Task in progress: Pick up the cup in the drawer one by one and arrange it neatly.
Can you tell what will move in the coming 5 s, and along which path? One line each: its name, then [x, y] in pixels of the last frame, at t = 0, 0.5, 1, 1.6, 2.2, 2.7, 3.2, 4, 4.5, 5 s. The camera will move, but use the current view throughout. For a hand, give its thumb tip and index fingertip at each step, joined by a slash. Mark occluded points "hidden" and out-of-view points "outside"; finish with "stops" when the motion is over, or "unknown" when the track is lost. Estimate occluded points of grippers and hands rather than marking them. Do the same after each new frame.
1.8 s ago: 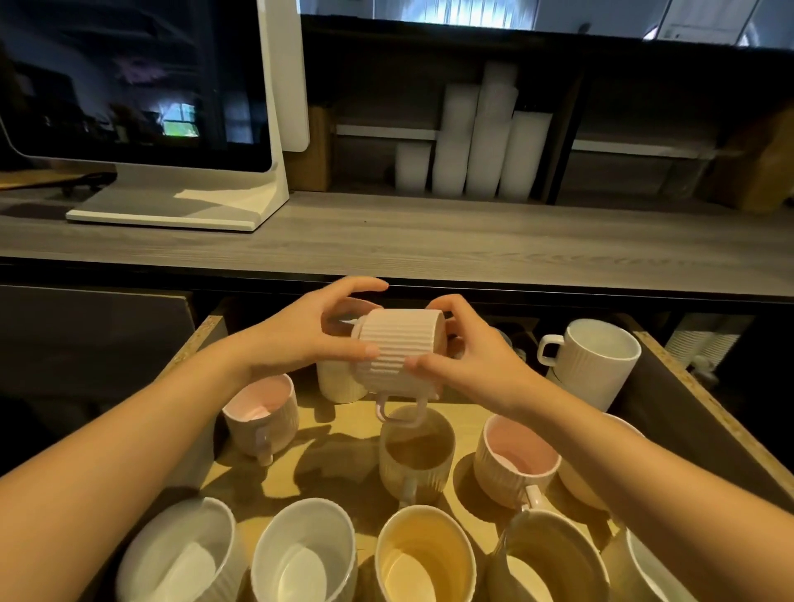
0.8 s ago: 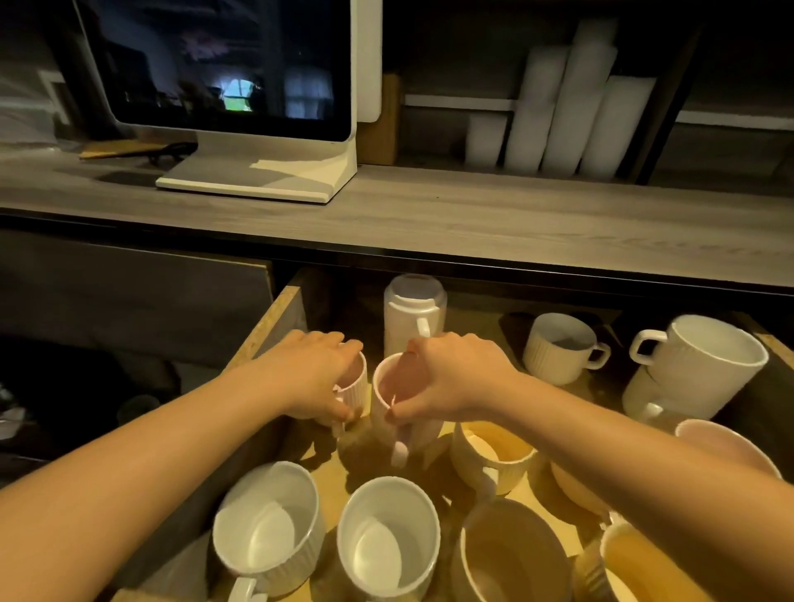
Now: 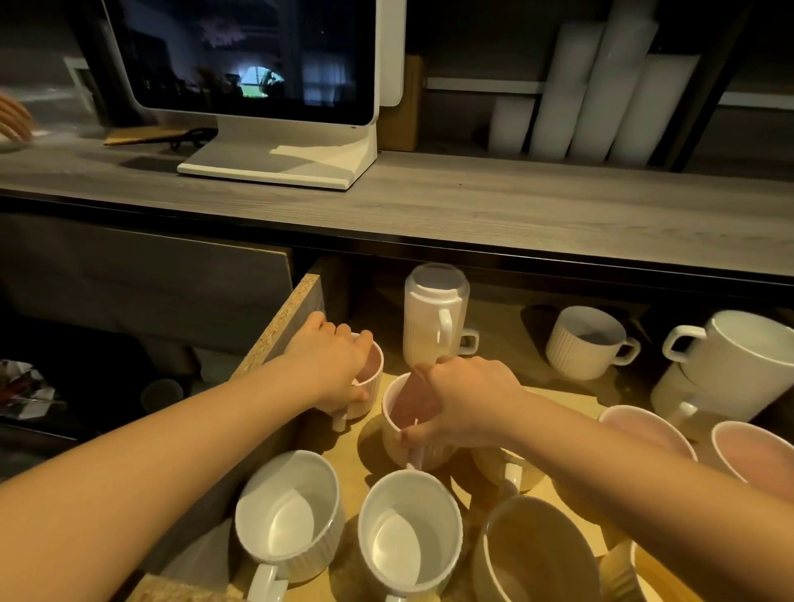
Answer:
pink ribbed mug: [357, 379] [336, 410] [343, 416] stops
white ribbed mug: [437, 298] [437, 298] [437, 298] [440, 299] [442, 317] [523, 354] [522, 375] [531, 365] [545, 337] [522, 337]
left hand: [375, 382]/[375, 326] [340, 420]/[368, 357] [384, 380]/[387, 328] [434, 336]/[417, 267] [445, 349]/[439, 257] [518, 401]/[539, 293] [535, 400]/[538, 296] [518, 406]/[524, 323] [512, 340]/[499, 296] [457, 377]/[457, 325]
right hand: [389, 426]/[398, 383] [396, 435]/[399, 378] [416, 378]/[429, 354] [437, 320]/[433, 329] [479, 329]/[467, 342] [565, 344]/[557, 375] [555, 356]/[534, 354] [542, 418]/[511, 293] [530, 363]/[544, 291] [495, 346]/[534, 295]

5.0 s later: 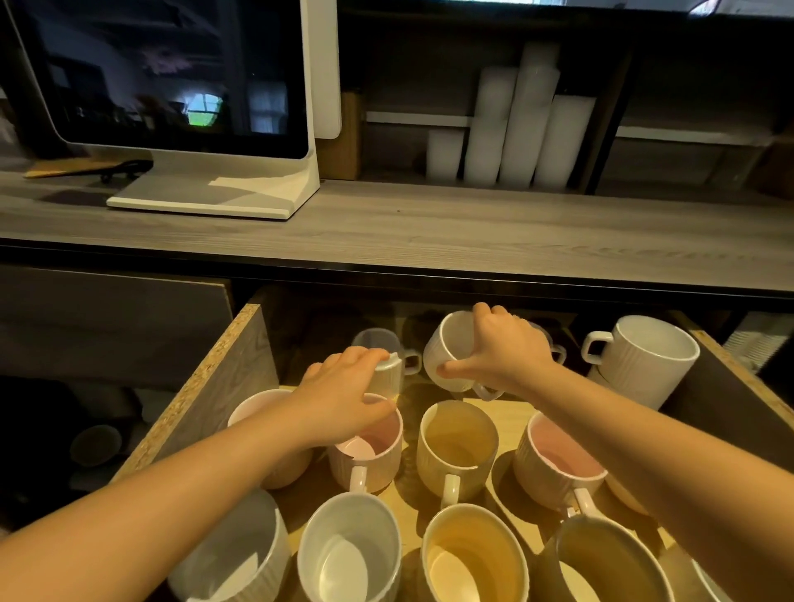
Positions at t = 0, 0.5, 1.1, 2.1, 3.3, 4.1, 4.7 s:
white ribbed mug: [457, 351] [450, 373] stops
white ribbed mug: [380, 360] [380, 360] [380, 360] [383, 364] [401, 318] [369, 348] [368, 363]
left hand: [397, 395]/[396, 345] [402, 408]/[396, 362] [405, 426]/[400, 388] [390, 374]/[384, 340] [391, 368]/[382, 278] [353, 388]/[351, 333] [353, 394]/[348, 349]
right hand: [433, 362]/[467, 311] [414, 362]/[448, 354] [426, 373]/[455, 353] [473, 357]/[480, 342] [418, 294]/[399, 301] [349, 355]/[375, 316] [344, 370]/[370, 332]

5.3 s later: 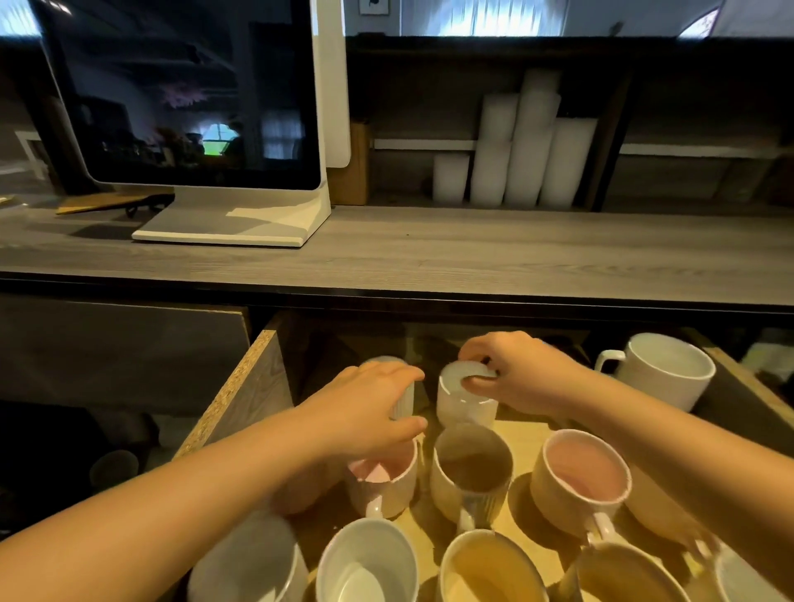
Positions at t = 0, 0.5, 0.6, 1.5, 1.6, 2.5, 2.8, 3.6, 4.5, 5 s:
white ribbed mug: [664, 369] [654, 373] [651, 370] [634, 367] [612, 364] [400, 365] [361, 358] [321, 369] [319, 390] [315, 386]
left hand: [434, 412]/[434, 356] [608, 410]/[592, 348] [629, 410]/[609, 346] [626, 406]/[603, 338] [621, 409]/[597, 339] [398, 400]/[394, 328] [341, 361]/[342, 313] [290, 403]/[301, 345] [323, 401]/[333, 361] [447, 402]/[456, 361]
right hand: [453, 375]/[450, 351] [639, 352]/[639, 326] [655, 362]/[664, 324] [627, 364]/[654, 300] [616, 362]/[636, 297] [398, 347]/[399, 350] [344, 356]/[374, 333] [305, 397]/[317, 327] [333, 401]/[327, 362] [485, 407]/[468, 375]

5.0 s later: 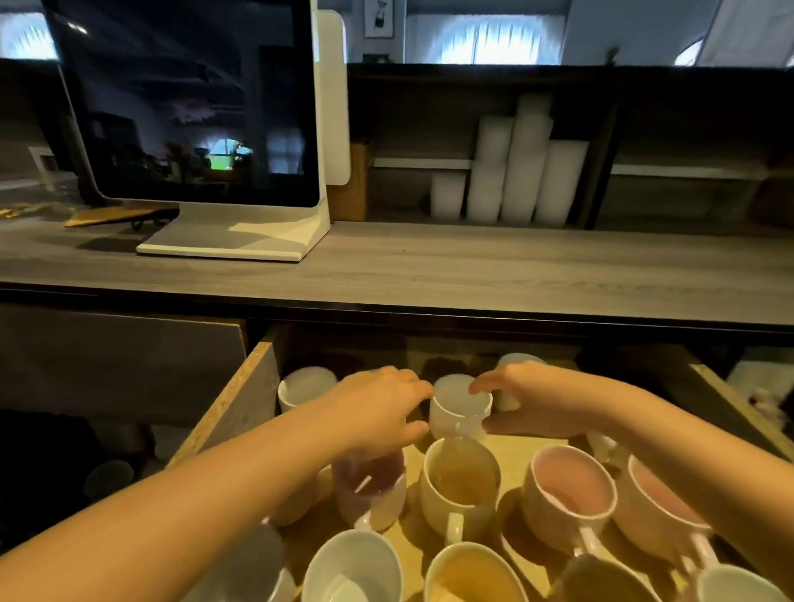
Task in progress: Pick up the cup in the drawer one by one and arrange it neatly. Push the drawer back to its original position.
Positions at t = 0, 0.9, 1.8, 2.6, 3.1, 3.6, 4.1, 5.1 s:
white ribbed mug: [519, 372] [530, 384] [530, 415] [541, 413] [544, 413] [552, 410] [562, 425] [562, 425]
white ribbed mug: [614, 444] [618, 427] [619, 425] [613, 420] [616, 423] [616, 423] [642, 447] [642, 447]
wooden drawer: [462, 496] [462, 496] [462, 496] [462, 496] [462, 496] [462, 496] [462, 496] outside
left hand: [436, 415]/[446, 375] [549, 397]/[520, 380] [542, 420]/[539, 372] [573, 413]/[542, 373] [576, 411]/[546, 372] [567, 415]/[549, 370] [556, 439]/[544, 403] outside
right hand: [473, 420]/[458, 389] [602, 429]/[583, 387] [597, 415]/[604, 378] [601, 424]/[597, 382] [618, 433]/[590, 373] [608, 427]/[596, 372] [588, 433]/[570, 395] outside

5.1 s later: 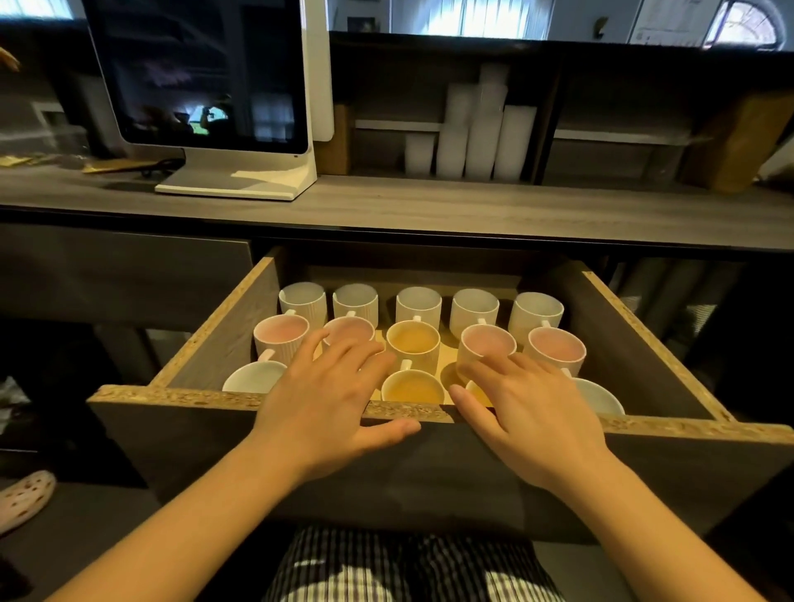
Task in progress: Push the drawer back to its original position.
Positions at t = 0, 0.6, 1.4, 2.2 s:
wooden drawer: [422, 416] [422, 359] [425, 321] [421, 302]
left hand: [415, 402]/[378, 379] [415, 341]/[393, 304] [411, 291]/[402, 240] [412, 258]/[410, 217]
right hand: [451, 384]/[444, 364] [439, 302]/[443, 312] [427, 290]/[440, 233] [425, 268]/[440, 234]

